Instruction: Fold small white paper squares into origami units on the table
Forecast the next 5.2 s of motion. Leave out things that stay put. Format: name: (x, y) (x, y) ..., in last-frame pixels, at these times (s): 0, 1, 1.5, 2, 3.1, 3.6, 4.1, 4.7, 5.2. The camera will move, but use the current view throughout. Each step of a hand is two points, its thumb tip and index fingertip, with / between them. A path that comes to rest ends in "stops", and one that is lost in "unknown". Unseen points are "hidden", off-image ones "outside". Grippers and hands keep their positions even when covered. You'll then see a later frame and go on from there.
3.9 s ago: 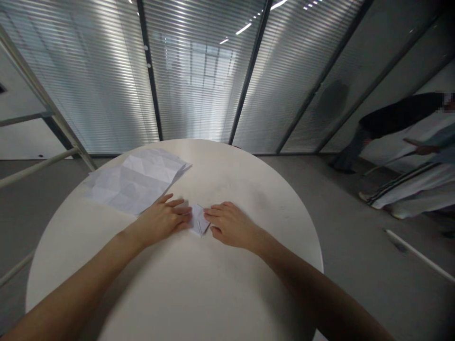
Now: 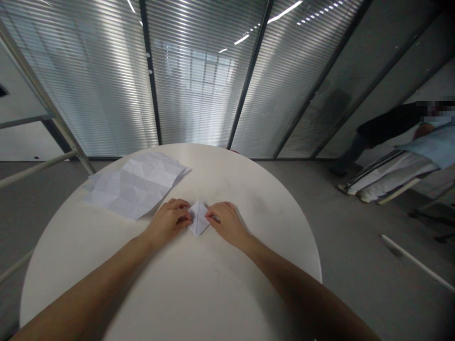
small white origami boat: (198, 219) (199, 226) (201, 226) (199, 218) (204, 211) (197, 218) stops
left hand: (191, 220)/(192, 219) (196, 234)/(191, 228) (198, 231)/(195, 225) (193, 215)/(195, 216) (202, 222)/(204, 205) (198, 216)/(203, 206) (194, 215)/(201, 208) (194, 220)/(196, 208) (198, 233)/(195, 220)
right hand: (209, 218)/(206, 218) (202, 233)/(206, 225) (207, 222)/(207, 223) (202, 219)/(203, 219) (203, 216)/(201, 202) (206, 218)/(197, 204) (210, 216)/(200, 216) (202, 224)/(200, 217) (203, 224)/(201, 220)

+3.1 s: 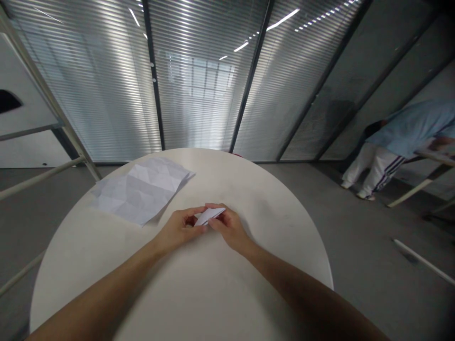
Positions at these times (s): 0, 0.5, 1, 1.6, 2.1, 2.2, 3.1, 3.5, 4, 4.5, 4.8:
small white origami boat: (209, 216) (202, 223) (204, 224) (201, 222) (202, 222) (202, 221) (205, 223) (209, 221) (205, 227) stops
left hand: (208, 227)/(209, 210) (203, 221)/(208, 211) (200, 220)/(206, 213) (200, 224)/(202, 212) (204, 238)/(200, 224) (203, 235)/(201, 224) (201, 221)/(195, 221) (205, 224)/(204, 215) (204, 221)/(206, 226) (205, 222)/(201, 228) (204, 222)/(203, 229)
right hand: (209, 220)/(206, 207) (211, 223)/(202, 209) (216, 221)/(206, 220) (208, 229)/(206, 221) (209, 229)/(207, 225) (210, 228)/(208, 225) (209, 222)/(213, 211) (206, 224)/(209, 224) (211, 230)/(204, 236) (208, 230)/(206, 235) (206, 229)/(208, 231)

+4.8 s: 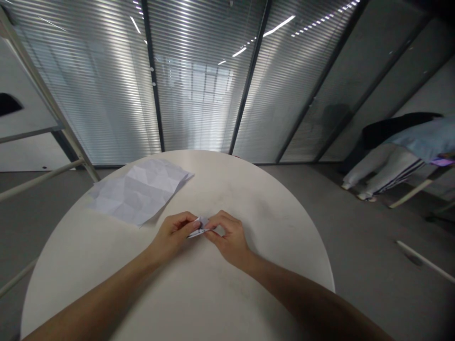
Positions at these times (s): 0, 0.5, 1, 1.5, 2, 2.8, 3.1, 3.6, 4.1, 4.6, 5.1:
small white origami boat: (200, 227) (201, 223) (203, 222) (203, 226) (203, 221) (206, 214) (203, 208) (200, 207) (199, 214) (206, 210) (245, 192)
left hand: (201, 222)/(200, 229) (203, 233)/(202, 230) (202, 228)/(195, 235) (203, 229)/(198, 234) (198, 224)/(200, 218) (184, 209)/(185, 211) (176, 202)/(177, 204) (175, 199)/(175, 201) (180, 204)/(178, 205) (179, 204)/(178, 205) (153, 220)/(155, 196)
right hand: (203, 229)/(205, 231) (207, 224)/(211, 226) (207, 225)/(207, 215) (202, 233)/(206, 228) (207, 226)/(210, 226) (230, 206)/(226, 208) (233, 204)/(231, 206) (229, 204)/(227, 206) (219, 216)/(219, 213) (228, 206)/(228, 208) (258, 193)/(258, 196)

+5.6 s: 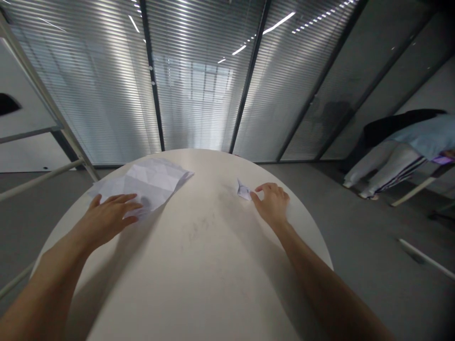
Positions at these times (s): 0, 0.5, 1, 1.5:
creased white paper sheet: (144, 186) (161, 185) (211, 248) (206, 243)
left hand: (134, 214)/(141, 206) (163, 206)/(171, 201) (220, 258)/(216, 225) (199, 254)/(201, 215)
right hand: (254, 192)/(257, 191) (251, 198)/(243, 187) (207, 230)/(209, 200) (213, 252)/(207, 218)

